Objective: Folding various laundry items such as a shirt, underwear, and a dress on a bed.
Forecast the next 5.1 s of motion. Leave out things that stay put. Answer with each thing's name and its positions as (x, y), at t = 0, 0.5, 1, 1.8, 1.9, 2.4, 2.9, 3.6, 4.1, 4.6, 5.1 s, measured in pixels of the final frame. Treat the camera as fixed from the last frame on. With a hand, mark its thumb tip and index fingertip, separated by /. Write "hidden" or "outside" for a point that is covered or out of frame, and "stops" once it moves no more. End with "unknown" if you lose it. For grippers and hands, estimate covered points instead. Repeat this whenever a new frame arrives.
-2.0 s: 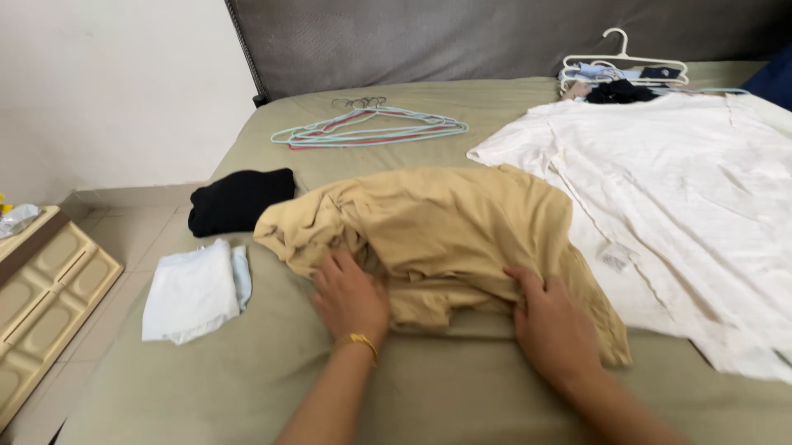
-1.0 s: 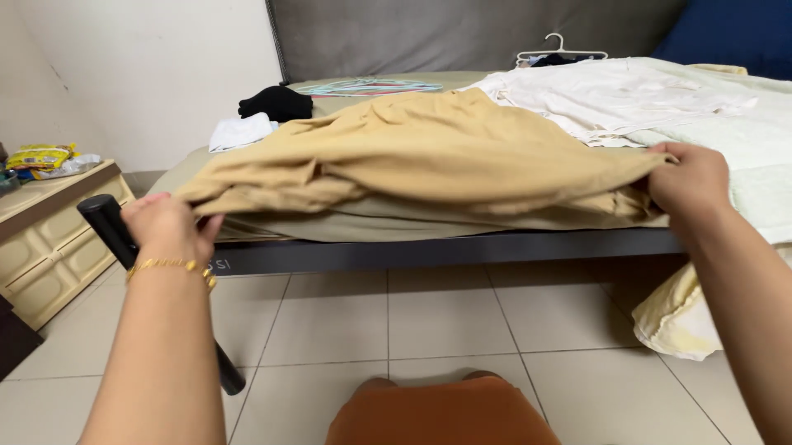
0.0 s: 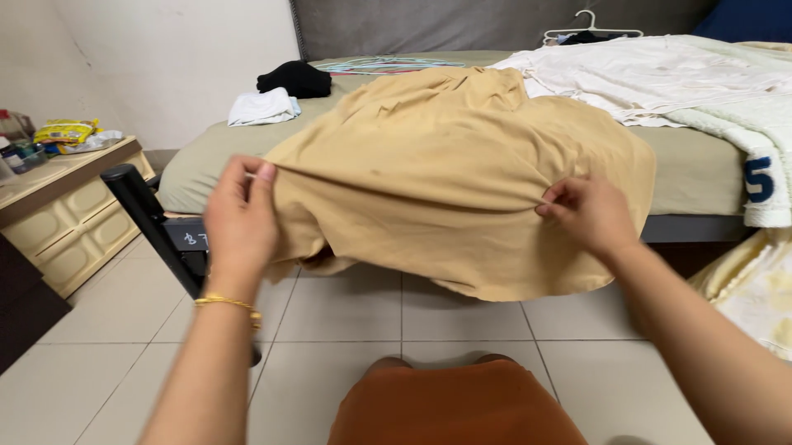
tan dress: (452, 179) (446, 228) (444, 195) (430, 187) (429, 169) (437, 142) (416, 114) (428, 154) (423, 147) (427, 106) (445, 118)
left hand: (268, 170)/(266, 175) (321, 212)/(287, 224) (316, 151)/(308, 161) (303, 119)/(269, 128) (309, 85)/(277, 98) (396, 47)/(384, 73) outside/(323, 11) (294, 131)/(304, 153) (326, 160)/(323, 183) (307, 18)/(301, 37) (319, 44)/(323, 76)
right hand: (544, 208)/(557, 196) (541, 194)/(570, 200) (538, 156)/(553, 149) (529, 92)/(557, 117) (505, 78)/(538, 91) (459, 49)/(466, 73) (497, 9)/(492, 22) (567, 139)/(570, 154) (537, 164)/(546, 185) (543, 29)/(539, 48) (559, 50)/(547, 66)

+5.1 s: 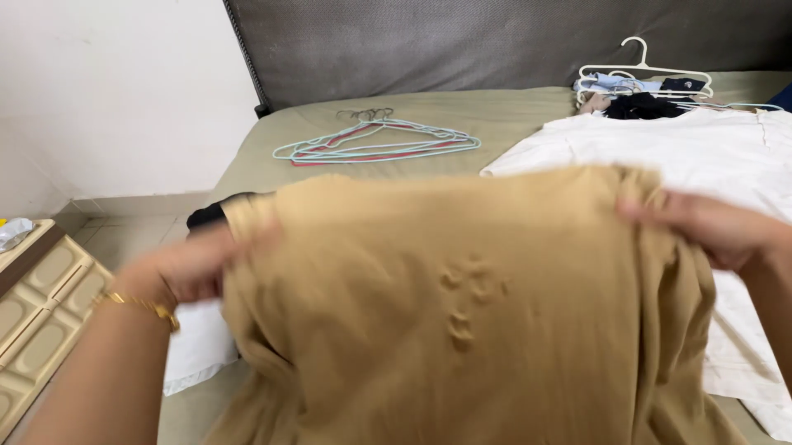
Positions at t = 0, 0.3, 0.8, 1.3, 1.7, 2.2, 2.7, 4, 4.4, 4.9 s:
tan dress: (464, 309) (455, 314) (456, 296) (452, 326) (449, 302) (441, 270) (438, 251) (448, 288) (456, 327) (456, 305)
left hand: (257, 205)/(272, 229) (241, 277)/(270, 251) (269, 251)/(299, 260) (254, 273)/(279, 270) (297, 166)/(316, 173) (322, 133)/(306, 139) (289, 210)/(315, 192) (294, 197)/(306, 196) (336, 220)/(324, 230) (315, 185)/(269, 169)
right hand: (642, 188)/(614, 192) (664, 203)/(616, 217) (632, 205)/(598, 226) (654, 257)/(618, 256) (573, 156)/(546, 173) (539, 116)/(529, 132) (595, 150)/(556, 165) (609, 158)/(580, 167) (551, 226)/(549, 239) (589, 162)/(595, 167)

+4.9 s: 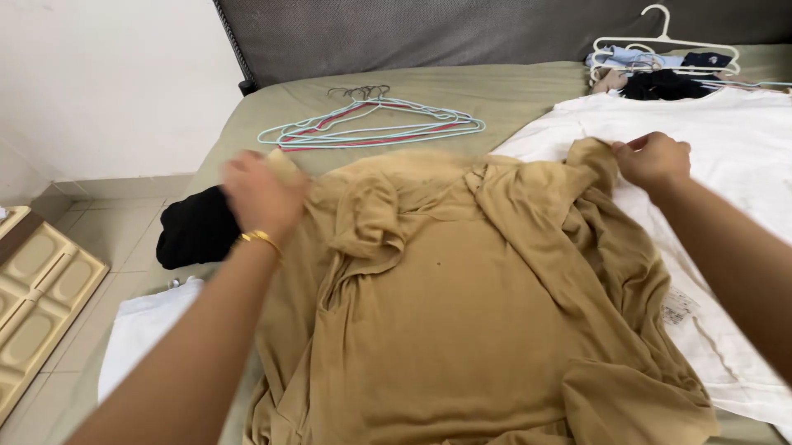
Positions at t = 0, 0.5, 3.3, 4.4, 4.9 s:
tan dress: (458, 309) (450, 299) (455, 332) (475, 369) (474, 337)
left hand: (303, 180)/(251, 163) (282, 192)/(312, 189) (243, 298)/(290, 324) outside/(162, 414) (276, 286)/(272, 301)
right hand: (606, 151)/(613, 156) (583, 176)/(575, 186) (670, 263)/(648, 298) unknown

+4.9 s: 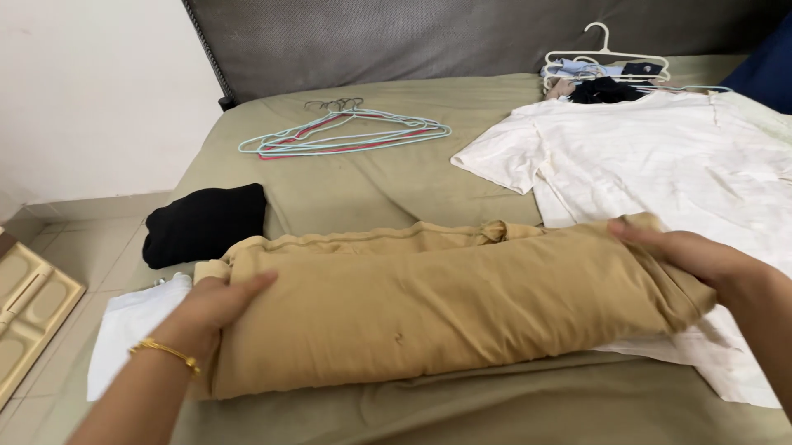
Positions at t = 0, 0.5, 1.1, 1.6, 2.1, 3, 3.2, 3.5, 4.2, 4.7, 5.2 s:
tan dress: (445, 303) (436, 268) (435, 272) (432, 269) (416, 307) (439, 304) (431, 306) (434, 306) (429, 308) (420, 302) (422, 308)
left hand: (264, 264)/(260, 282) (290, 215)/(264, 212) (373, 249)/(350, 219) (266, 336)/(304, 270) (177, 248)/(187, 245) (338, 303)/(358, 281) (327, 355)/(345, 310) (283, 260)/(298, 241) (306, 305)/(287, 358) (239, 291)/(205, 295) (233, 258)/(215, 255)
right hand: (640, 211)/(627, 243) (601, 205)/(627, 204) (520, 232)/(524, 209) (625, 303)/(611, 259) unknown

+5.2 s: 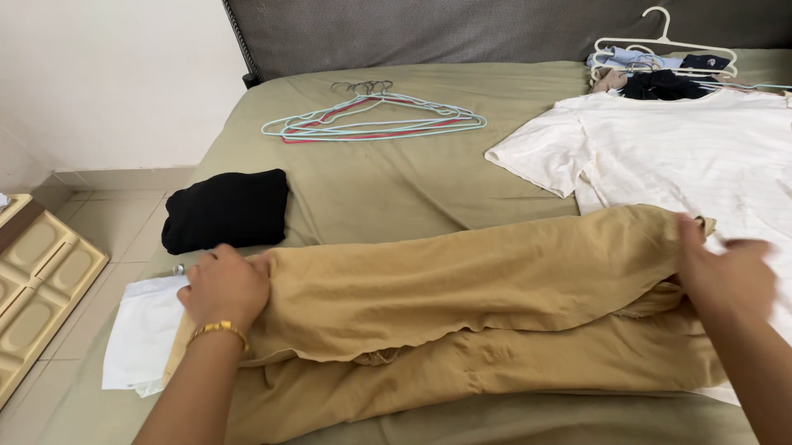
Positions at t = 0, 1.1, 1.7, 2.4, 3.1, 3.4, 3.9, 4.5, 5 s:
tan dress: (445, 321) (442, 315) (459, 323) (440, 308) (332, 248) (273, 320) (301, 327) (378, 293) (441, 310)
left hand: (253, 255)/(234, 250) (406, 311)/(395, 325) (424, 296)/(407, 253) (510, 357)/(502, 313) (267, 319)/(319, 281) (132, 352)/(198, 296) (179, 367)/(182, 360) (304, 264)/(240, 262) (375, 289)/(329, 276)
right hand: (690, 229)/(737, 257) (540, 290)/(552, 302) (555, 277)/(571, 238) (552, 361)/(532, 333) (375, 252)/(375, 227) (277, 328)/(273, 277) (371, 261)/(383, 235) (451, 264)/(457, 258) (526, 334)/(533, 323)

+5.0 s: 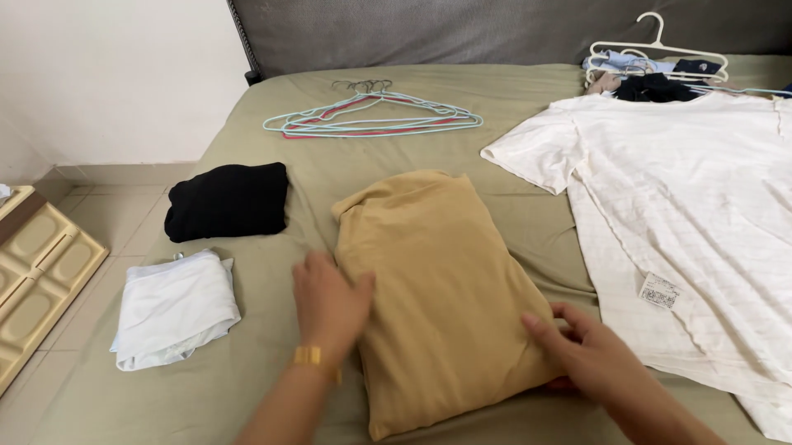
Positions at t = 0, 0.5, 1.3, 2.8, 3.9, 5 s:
tan dress: (439, 299) (446, 302) (451, 319) (454, 317) (456, 282) (383, 334)
left hand: (376, 277)/(332, 264) (389, 343)/(373, 363) (351, 365)/(330, 396) (370, 234)/(349, 247) (376, 282)/(393, 293) (309, 284)/(295, 296)
right hand: (521, 323)/(529, 314) (534, 306)/(539, 327) (582, 328)/(564, 338) (489, 221)/(479, 242) (521, 274)/(498, 277) (422, 274)/(455, 257)

